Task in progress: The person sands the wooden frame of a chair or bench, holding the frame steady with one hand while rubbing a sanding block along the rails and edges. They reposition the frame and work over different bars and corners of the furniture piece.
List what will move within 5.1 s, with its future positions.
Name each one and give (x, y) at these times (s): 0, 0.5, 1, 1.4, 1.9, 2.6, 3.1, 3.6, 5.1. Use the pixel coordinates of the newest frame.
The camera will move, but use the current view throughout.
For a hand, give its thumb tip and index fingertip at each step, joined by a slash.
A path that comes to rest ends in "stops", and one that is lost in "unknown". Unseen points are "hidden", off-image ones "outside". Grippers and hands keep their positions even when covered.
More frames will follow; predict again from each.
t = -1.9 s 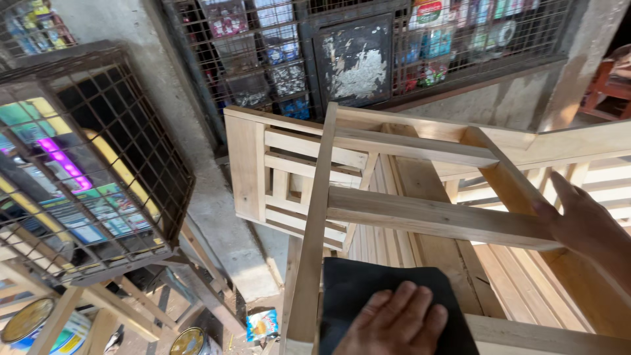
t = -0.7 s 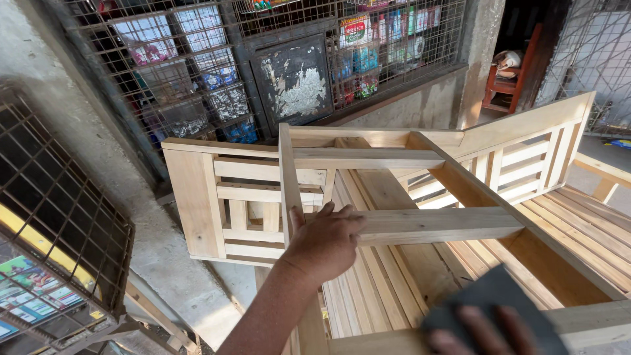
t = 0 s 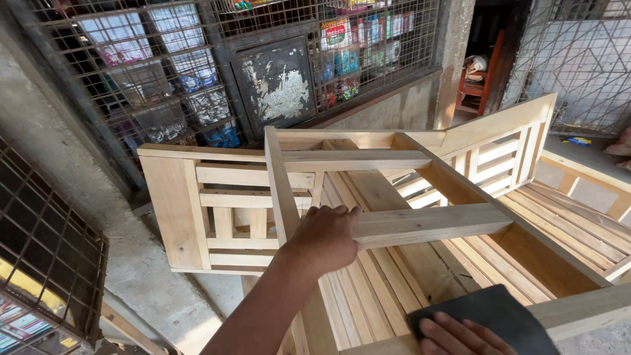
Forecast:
black sandpaper sheet: (483, 320) (502, 321) (599, 326) (615, 329) (554, 334) (630, 320) outside outside outside
left hand: (358, 244)/(357, 208) (358, 265)/(344, 230) (357, 267)/(348, 232) (356, 267)/(348, 229) (443, 246)/(431, 212) (441, 252)/(433, 211) stops
right hand: outside/(420, 335) (452, 354)/(438, 324) (541, 333)/(518, 297) (546, 338)/(523, 302) outside/(511, 314) (573, 335)/(559, 305) (596, 321)/(584, 298) (600, 300)/(586, 282) outside/(627, 281)

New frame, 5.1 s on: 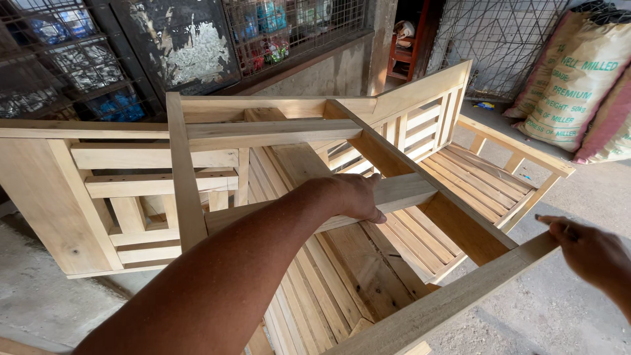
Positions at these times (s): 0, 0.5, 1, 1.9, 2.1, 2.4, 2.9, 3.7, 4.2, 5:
black sandpaper sheet: (567, 229) (571, 231) (577, 228) (569, 248) (560, 253) (572, 254) (574, 258) (522, 274) (515, 276) (562, 261)
right hand: (551, 227)/(545, 228) (561, 236)/(553, 227) (570, 234)/(569, 239) (547, 256)/(533, 236) (536, 265)/(520, 242) (537, 269)/(525, 248) (533, 274)/(520, 249) (516, 300)/(492, 273) (510, 304)/(486, 276) (517, 281)/(502, 252)

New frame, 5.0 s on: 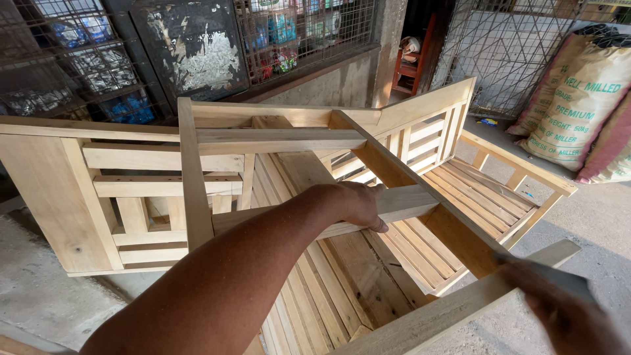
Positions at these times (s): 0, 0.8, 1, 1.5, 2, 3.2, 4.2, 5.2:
black sandpaper sheet: (552, 278) (535, 273) (515, 293) (504, 241) (494, 230) (454, 199) (465, 208) (428, 180)
left hand: (387, 233)/(380, 182) (385, 233)/(380, 183) (387, 234)/(381, 184) (388, 234)/(381, 184) (389, 233)/(384, 183) (387, 236)/(375, 196) stops
right hand: (509, 296)/(495, 268) (491, 298)/(475, 268) (490, 314)/(466, 276) (485, 245)/(474, 229) (488, 239)/(475, 227) (455, 214)/(444, 199) (455, 214)/(441, 202) (422, 187)/(411, 176)

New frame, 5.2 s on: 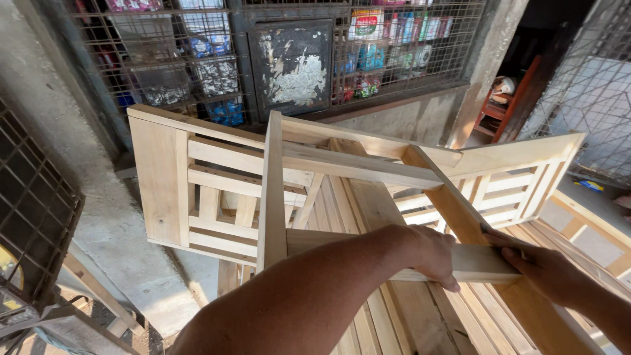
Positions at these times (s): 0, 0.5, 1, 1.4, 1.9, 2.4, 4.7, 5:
black sandpaper sheet: (506, 242) (482, 219) (464, 196) (522, 255) (466, 205) (475, 202) (432, 164) (453, 197)
right hand: (497, 247)/(486, 231) (475, 225)/(466, 211) (449, 196)/(445, 190) (515, 257)/(501, 246) (459, 211)/(450, 196) (459, 209)/(450, 198) (411, 163)/(404, 157) (443, 193)/(433, 187)

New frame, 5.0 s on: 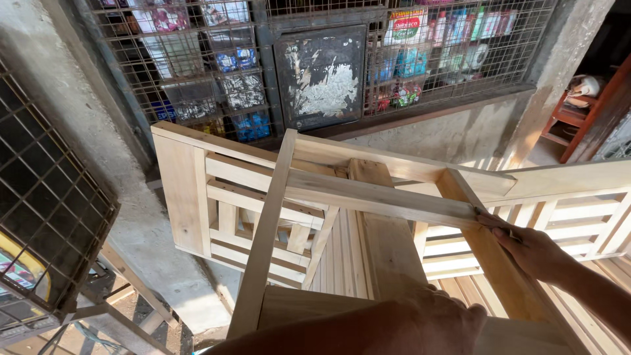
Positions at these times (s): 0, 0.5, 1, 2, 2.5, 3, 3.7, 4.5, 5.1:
black sandpaper sheet: (505, 231) (473, 179) (535, 266) (516, 241) (499, 220) (496, 217) (480, 202) (489, 213) (515, 250)
left hand: outside/(457, 323) (478, 349)/(462, 314) outside/(463, 313) outside/(465, 311) outside/(470, 305) outside/(451, 313) (473, 350)/(469, 305) outside/(463, 315) outside/(461, 310)
right hand: (491, 226)/(478, 216) (438, 172)/(436, 163) (518, 262)/(504, 248) (504, 242)/(495, 225) (489, 222)/(482, 212) (482, 217)/(481, 216) (467, 201)/(461, 195) (475, 212)/(469, 206) (505, 255)/(492, 240)

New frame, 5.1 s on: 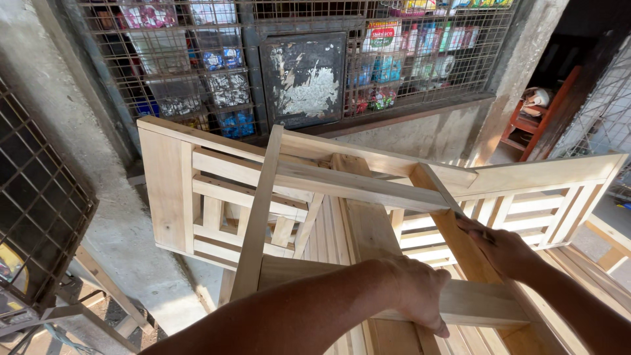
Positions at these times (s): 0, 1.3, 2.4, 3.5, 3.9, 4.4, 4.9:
black sandpaper sheet: (483, 234) (482, 226) (483, 211) (484, 213) (475, 212) (479, 218) (488, 225)
left hand: (447, 341)/(437, 285) (451, 338)/(439, 284) (464, 337)/(457, 274) (462, 337)/(461, 267) (461, 336)/(458, 281) (464, 334)/(460, 275) (459, 339)/(457, 275)
right hand: (475, 238)/(463, 226) (471, 226)/(463, 211) (467, 266)/(457, 259) (473, 270)/(464, 265) (457, 262)/(450, 255) (460, 262)/(451, 254) (470, 276)/(468, 276)

